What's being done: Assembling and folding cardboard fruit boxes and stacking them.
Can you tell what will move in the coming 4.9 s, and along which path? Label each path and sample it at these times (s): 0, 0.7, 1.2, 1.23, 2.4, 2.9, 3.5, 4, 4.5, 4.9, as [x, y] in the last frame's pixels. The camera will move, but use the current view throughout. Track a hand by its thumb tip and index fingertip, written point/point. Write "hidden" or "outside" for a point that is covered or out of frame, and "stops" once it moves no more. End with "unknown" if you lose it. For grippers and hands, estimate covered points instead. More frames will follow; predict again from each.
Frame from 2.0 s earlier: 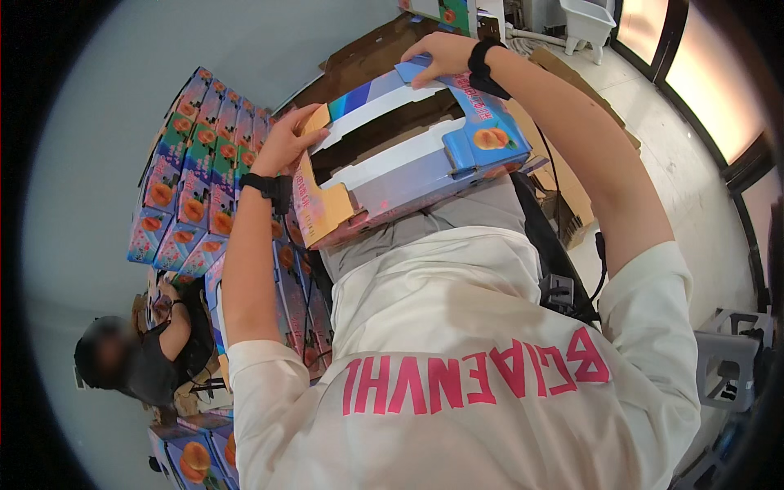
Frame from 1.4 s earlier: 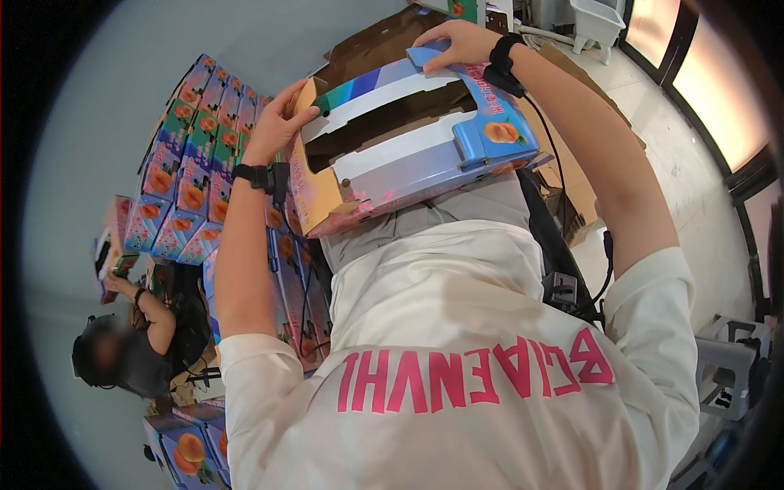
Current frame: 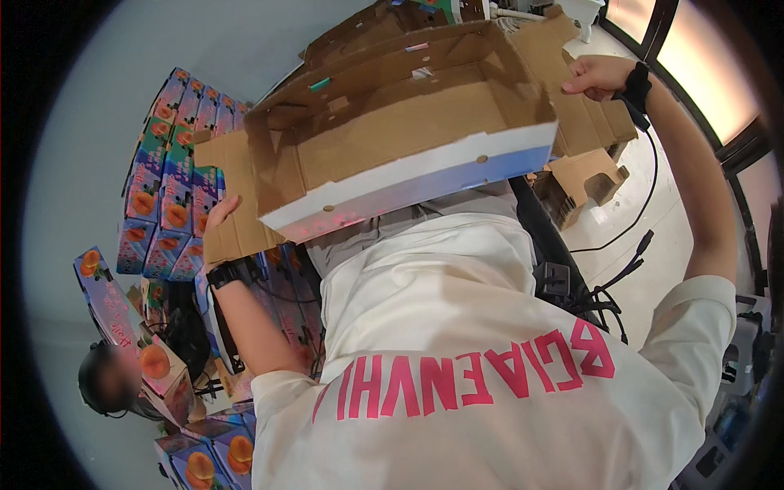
peach-printed cardboard fruit box: [402, 137] [413, 136] [585, 82] [589, 83] [541, 82] [536, 104] [535, 113] stops
left hand: [228, 208]/[232, 202] [237, 188]/[250, 177] [328, 165]/[337, 162] [328, 166]/[337, 163] [325, 166]/[332, 163] [325, 166]/[332, 162] [320, 167]/[328, 165] [316, 165]/[323, 162] stops
right hand: [563, 90]/[589, 89] [605, 90]/[596, 86] [628, 144]/[629, 145] [626, 148]/[628, 149] [628, 126]/[631, 127] [596, 160]/[598, 164] [574, 175]/[579, 174] [575, 165]/[587, 166] [555, 185]/[573, 172] [559, 185]/[574, 169]

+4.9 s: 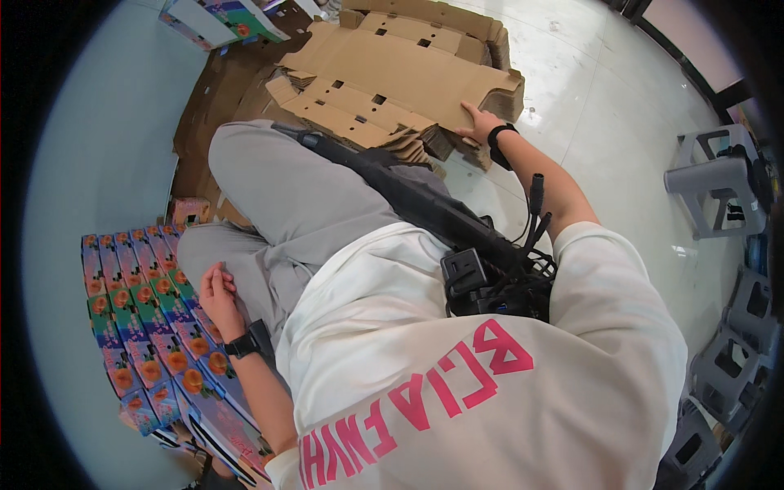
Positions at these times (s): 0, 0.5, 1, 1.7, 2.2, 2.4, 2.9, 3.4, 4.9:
peach-printed cardboard fruit box: [394, 71] [399, 76] [399, 74] [372, 70] [356, 69] [362, 69] [372, 67] [384, 79] [208, 224]
peach-printed cardboard fruit box: [108, 343] [108, 343] [108, 343] [108, 343] [108, 343] [108, 343] hidden hidden [120, 354]
left hand: [217, 269]/[221, 264] [214, 269]/[218, 262] [215, 271]/[219, 266] [217, 251]/[221, 247] [232, 270]/[218, 249] [234, 266]/[226, 252] [226, 265]/[225, 263] [225, 260]/[224, 260] [125, 361]/[127, 367]
right hand: [457, 128]/[465, 103] [514, 104]/[508, 102] [477, 125]/[483, 86] [422, 135]/[401, 111] [413, 169]/[360, 150] [403, 168]/[353, 152] [417, 46]/[423, 25] [447, 55]/[466, 31] [307, 294]/[272, 288]

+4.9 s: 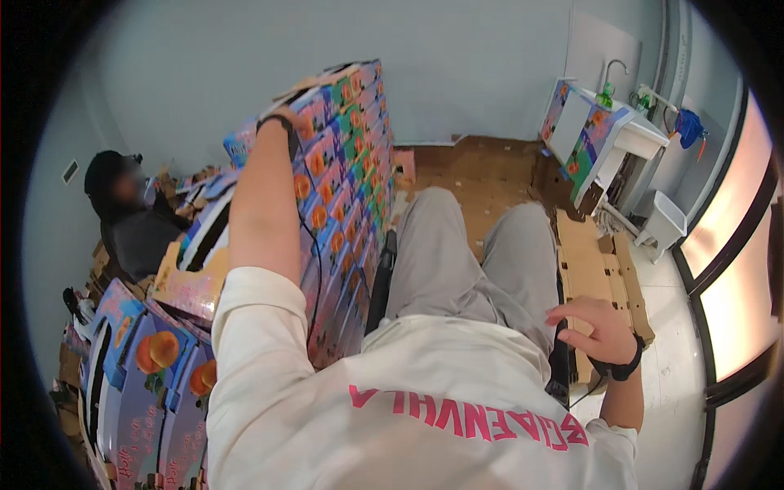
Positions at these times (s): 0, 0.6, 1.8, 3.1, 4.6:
peach-printed cardboard fruit box: [306, 116] [298, 112] [493, 234] [500, 242] [513, 241]
left hand: [302, 123]/[292, 125] [302, 117]/[289, 117] [451, 275]/[458, 242] [454, 282]/[459, 247] [381, 223]/[385, 225]
right hand: [561, 335]/[554, 314] [559, 327]/[551, 311] [538, 287]/[543, 253] [550, 295]/[551, 260] [620, 304]/[622, 314]

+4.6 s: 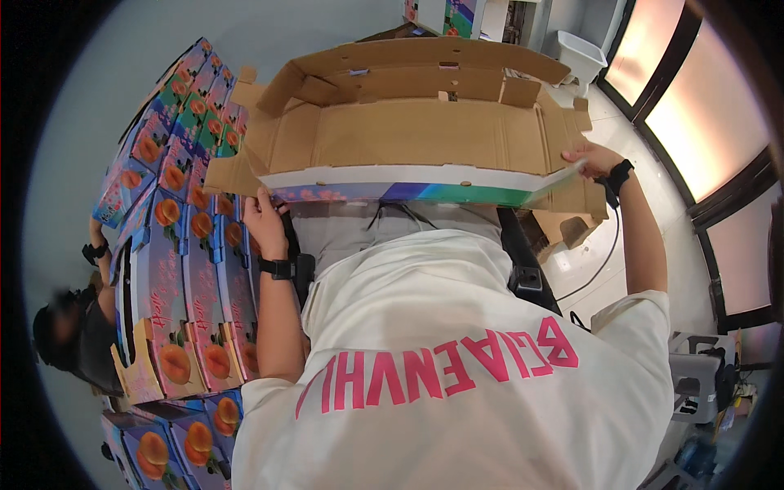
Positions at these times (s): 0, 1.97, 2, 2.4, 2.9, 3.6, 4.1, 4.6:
peach-printed cardboard fruit box: [404, 132] [520, 158] [521, 157] [520, 147] [523, 138] [518, 151] stops
peach-printed cardboard fruit box: [153, 137] hidden hidden hidden hidden hidden [181, 72] [168, 77]
left hand: [262, 190]/[268, 189] [335, 165]/[335, 143] [334, 164]/[334, 143] [332, 153]/[325, 137] [337, 146]/[332, 129] [336, 146]/[333, 129] [198, 88]/[178, 76] [169, 113]/[141, 106]
right hand: [562, 151]/[568, 161] [576, 220]/[585, 230] [575, 217]/[586, 226] [536, 238]/[552, 218] [547, 228]/[558, 203] [546, 241]/[557, 223] [552, 239]/[562, 229] [555, 230]/[559, 225]

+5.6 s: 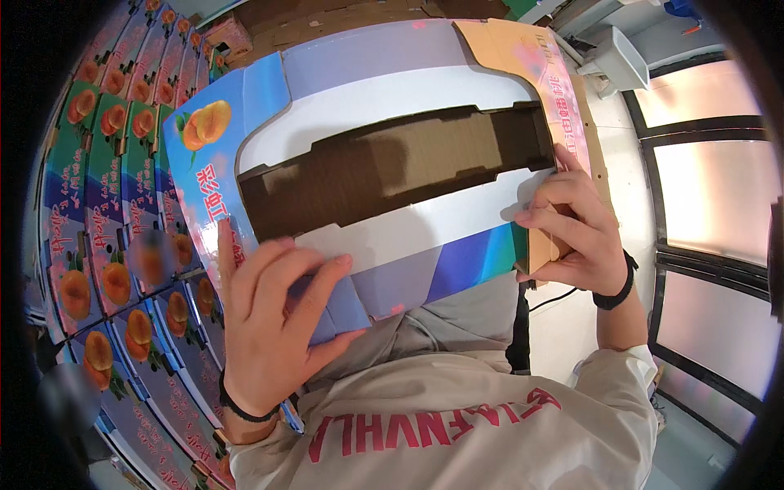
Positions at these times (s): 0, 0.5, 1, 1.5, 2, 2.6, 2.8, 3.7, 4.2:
peach-printed cardboard fruit box: [386, 171] [397, 180] [396, 178] [414, 179] [412, 187] [408, 187] [414, 183] [435, 196] [417, 191]
left hand: [338, 333]/[340, 266] [348, 367]/[322, 275] [280, 141]/[275, 58] [270, 130]/[270, 61] [272, 140]/[267, 68] [293, 132]/[279, 72] [286, 133]/[273, 70] [137, 205]/[155, 184] [186, 183]/[199, 173]
right hand: [519, 283]/[519, 221] [544, 306]/[538, 226] [492, 101]/[470, 39] [513, 93]/[499, 33] [532, 99]/[518, 32] [516, 106]/[507, 37] [517, 109]/[507, 41] [624, 232]/[633, 243] [614, 218]/[607, 219]

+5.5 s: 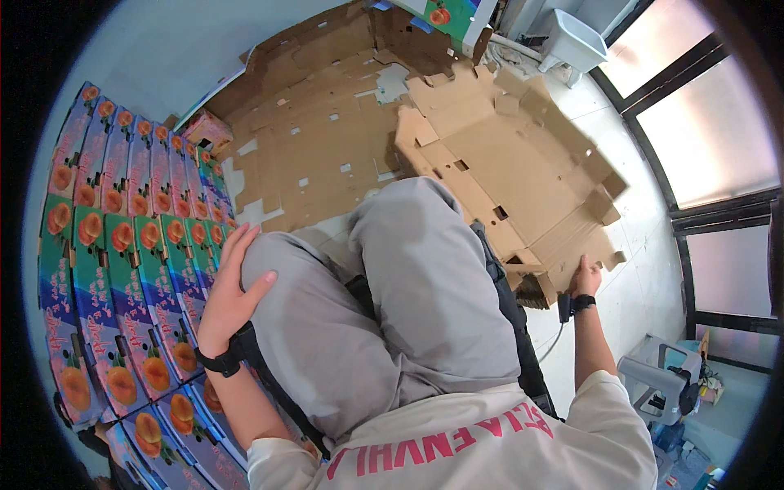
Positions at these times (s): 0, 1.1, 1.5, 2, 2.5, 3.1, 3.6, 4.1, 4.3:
right hand: [585, 254]/[583, 261] [586, 263]/[590, 269] [583, 275]/[582, 278] [578, 258]/[576, 263] [581, 268]/[574, 268] [578, 256]/[576, 263] [574, 278]/[578, 285] [567, 259]/[574, 267] [552, 271]/[570, 273]

